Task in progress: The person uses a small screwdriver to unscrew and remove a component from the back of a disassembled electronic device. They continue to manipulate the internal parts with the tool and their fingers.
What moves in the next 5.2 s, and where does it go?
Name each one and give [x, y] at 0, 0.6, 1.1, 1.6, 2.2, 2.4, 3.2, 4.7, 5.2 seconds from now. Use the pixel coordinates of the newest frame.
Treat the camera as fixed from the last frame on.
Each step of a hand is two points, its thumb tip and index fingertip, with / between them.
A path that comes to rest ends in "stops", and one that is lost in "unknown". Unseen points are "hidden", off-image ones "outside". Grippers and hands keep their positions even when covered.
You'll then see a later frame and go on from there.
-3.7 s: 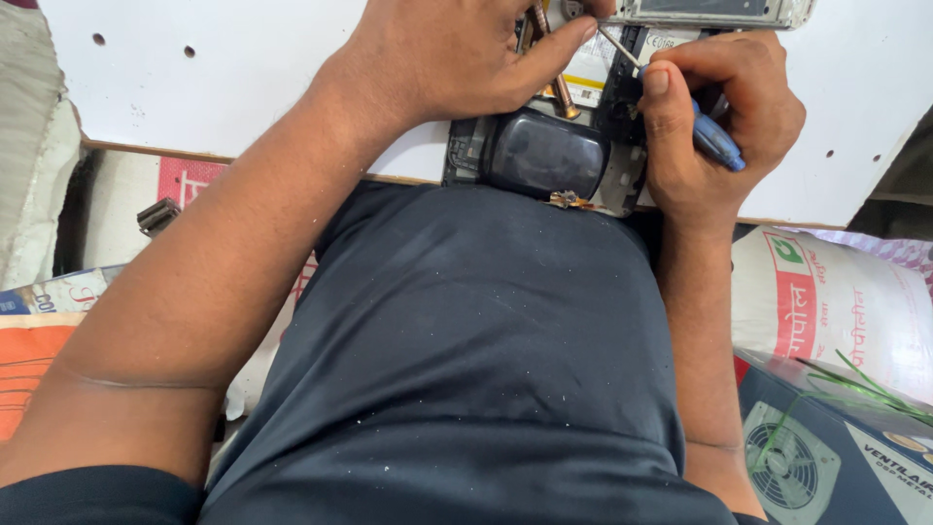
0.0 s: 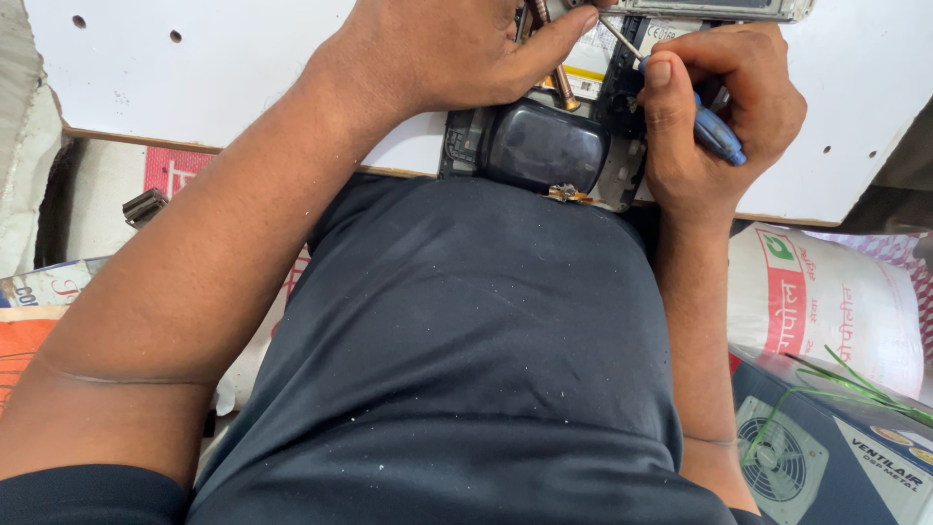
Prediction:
small blue-handled screwdriver: [681, 99] [678, 98] [679, 97] [671, 106] [685, 123] [688, 121] [665, 119] [694, 125] [723, 99]
right hand: [657, 49]/[663, 64] [658, 51]/[664, 60] [659, 48]/[668, 62] [654, 61]/[666, 74] [657, 82]/[675, 85] [658, 88]/[678, 86] [637, 94]/[670, 80] [677, 89]/[694, 86] [693, 63]/[722, 54]

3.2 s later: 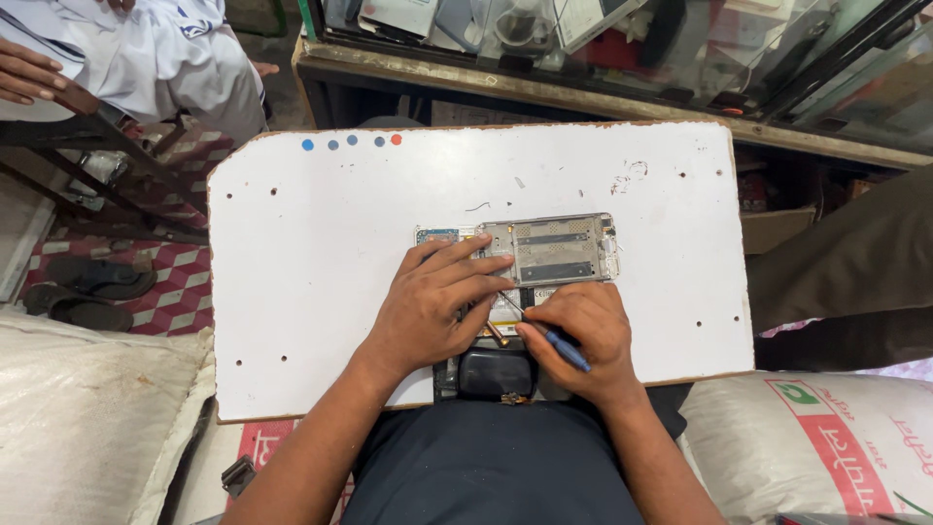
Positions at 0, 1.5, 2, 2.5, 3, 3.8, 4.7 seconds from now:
small blue-handled screwdriver: [544, 331] [561, 330] [572, 312] [549, 317] [548, 307] [567, 299] [558, 295]
right hand: [524, 321]/[534, 311] [544, 313]/[549, 311] [548, 298]/[557, 292] [534, 305]/[543, 286] [535, 304]/[541, 280] [548, 298]/[553, 280] [542, 294]/[549, 273]

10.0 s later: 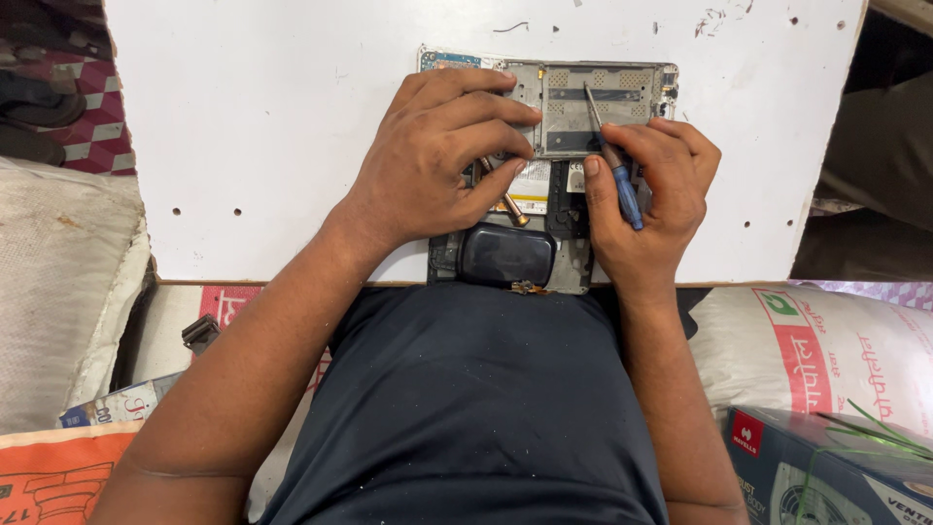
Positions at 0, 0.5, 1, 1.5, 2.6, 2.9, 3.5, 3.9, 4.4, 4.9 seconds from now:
gray metal phone frame: [548, 106] [552, 114] [550, 111] [551, 115] [545, 119] [543, 114] [544, 109] [547, 116] [549, 128] [551, 125]

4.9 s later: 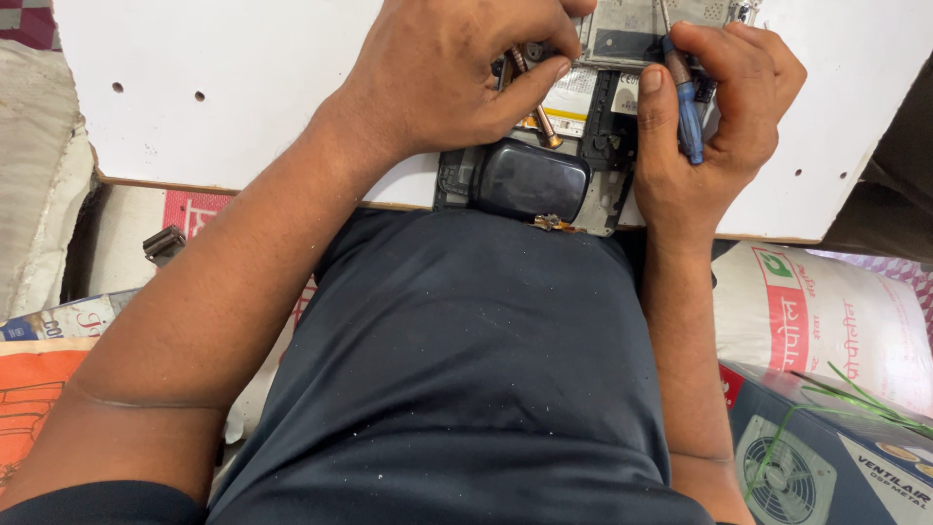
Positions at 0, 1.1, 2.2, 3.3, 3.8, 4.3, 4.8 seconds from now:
gray metal phone frame: [608, 26] [605, 28] [606, 35] [608, 60] [607, 59] [610, 45] [608, 41]

